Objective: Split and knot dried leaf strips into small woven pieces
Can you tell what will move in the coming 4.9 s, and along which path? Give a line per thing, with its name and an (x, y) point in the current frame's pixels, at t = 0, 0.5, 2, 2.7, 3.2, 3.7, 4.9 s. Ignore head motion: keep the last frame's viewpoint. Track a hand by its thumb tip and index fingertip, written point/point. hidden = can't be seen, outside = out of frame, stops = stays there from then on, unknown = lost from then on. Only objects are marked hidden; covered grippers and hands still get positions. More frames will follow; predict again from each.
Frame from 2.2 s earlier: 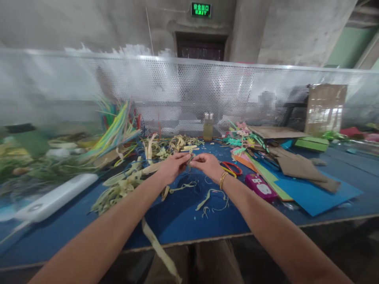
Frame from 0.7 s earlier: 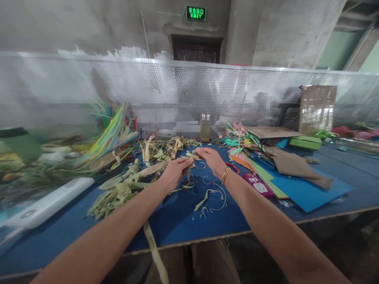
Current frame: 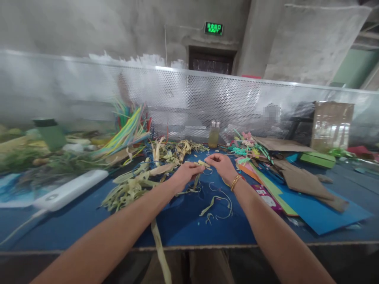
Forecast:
small woven leaf piece: (203, 166) (203, 166) (200, 167) (195, 164) (200, 161) stops
left hand: (206, 168)/(204, 171) (203, 164)/(201, 168) (200, 168)/(196, 169) (197, 158)/(193, 159) (200, 167)/(197, 166) (199, 166)/(196, 163) (200, 168)/(198, 166)
right hand: (206, 161)/(206, 161) (204, 161)/(205, 164) (202, 163)/(205, 168) (193, 171)/(194, 173) (200, 167)/(201, 169) (204, 161)/(204, 166) (203, 166)/(202, 168)

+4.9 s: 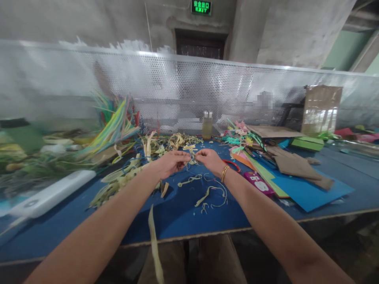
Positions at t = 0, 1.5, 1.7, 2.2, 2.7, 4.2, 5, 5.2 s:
small woven leaf piece: (192, 155) (190, 156) (190, 155) (192, 155) (189, 154) (191, 155) (210, 143) (208, 143)
short narrow leaf scrap: (204, 197) (204, 197) (204, 197) (204, 197) (204, 197) (204, 197) (204, 197) (194, 197)
left hand: (193, 160)/(190, 158) (191, 159)/(188, 161) (191, 160)/(188, 160) (193, 161)/(190, 160) (190, 162)/(190, 163) (190, 158)/(190, 161) (198, 224)/(212, 196) (191, 239)/(205, 197)
right hand: (196, 158)/(195, 159) (192, 158)/(195, 162) (189, 162)/(192, 162) (192, 158)/(197, 158) (192, 158)/(192, 156) (194, 158)/(194, 159) (211, 146)/(211, 150) (209, 146)/(209, 150)

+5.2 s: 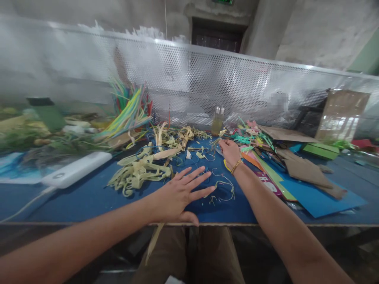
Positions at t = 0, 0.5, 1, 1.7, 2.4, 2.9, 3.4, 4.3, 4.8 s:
small woven leaf piece: (219, 139) (219, 139) (219, 139) (225, 137) (223, 135) (222, 136) (220, 136) (200, 148) (200, 149)
long wide dried leaf strip: (154, 240) (157, 227) (145, 191) (161, 174) (161, 174) (161, 174) (161, 174) hidden hidden
short narrow leaf scrap: (202, 189) (182, 184) hidden hidden hidden hidden hidden hidden hidden
thin curled leaf fiber: (233, 189) (233, 189) (233, 189) (233, 189) (233, 189) (217, 170) (187, 176) stops
left hand: (199, 225)/(215, 190) (232, 221)/(247, 206) (183, 165)/(190, 161) (225, 190)/(233, 186) unknown
right hand: (220, 142)/(220, 146) (220, 142)/(220, 146) (220, 142)/(219, 144) (227, 140)/(225, 142) (225, 138)/(224, 141) (224, 139)/(223, 142) (222, 140)/(220, 142) (201, 152)/(203, 154) (201, 154)/(202, 156)

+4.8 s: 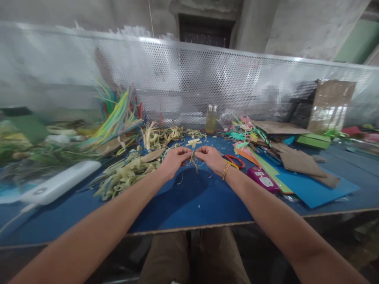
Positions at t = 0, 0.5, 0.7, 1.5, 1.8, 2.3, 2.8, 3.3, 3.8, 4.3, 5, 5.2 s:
small woven leaf piece: (193, 150) (192, 151) (191, 151) (191, 152) (192, 152) (192, 153) (193, 153) (194, 152) (191, 154) (183, 149) (185, 149) (189, 150)
left hand: (194, 154)/(192, 154) (192, 157)/(191, 159) (191, 157)/(190, 159) (192, 158)/(189, 160) (193, 156)/(191, 157) (193, 152)/(191, 156) (193, 157)/(189, 157) (193, 159)/(189, 157) (194, 155)/(191, 161) (182, 149)/(178, 152) (189, 151)/(183, 155) (187, 148)/(186, 152)

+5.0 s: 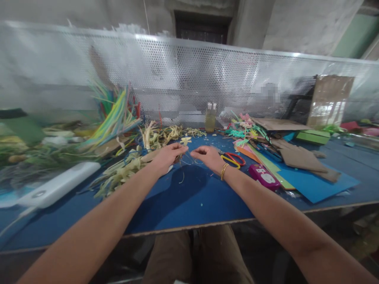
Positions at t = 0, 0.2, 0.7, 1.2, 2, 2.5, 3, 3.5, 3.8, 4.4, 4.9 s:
small woven leaf piece: (185, 148) (190, 148) (188, 149) (187, 151) (190, 151) stops
left hand: (190, 149)/(184, 154) (188, 146)/(187, 151) (191, 151)/(187, 152) (191, 153)/(186, 154) (191, 156)/(189, 158) (191, 158)/(189, 160) (191, 161)/(190, 161) (191, 160)/(189, 158) (191, 160)/(191, 156) (191, 163)/(190, 163) (192, 154)/(190, 154)

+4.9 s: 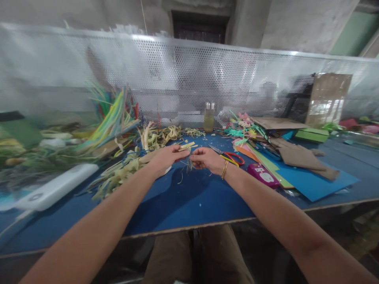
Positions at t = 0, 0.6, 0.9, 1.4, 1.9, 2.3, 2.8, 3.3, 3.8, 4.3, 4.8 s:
left hand: (190, 154)/(188, 154) (190, 155)/(188, 158) (191, 158)/(187, 159) (188, 162)/(183, 163) (187, 161)/(184, 163) unknown

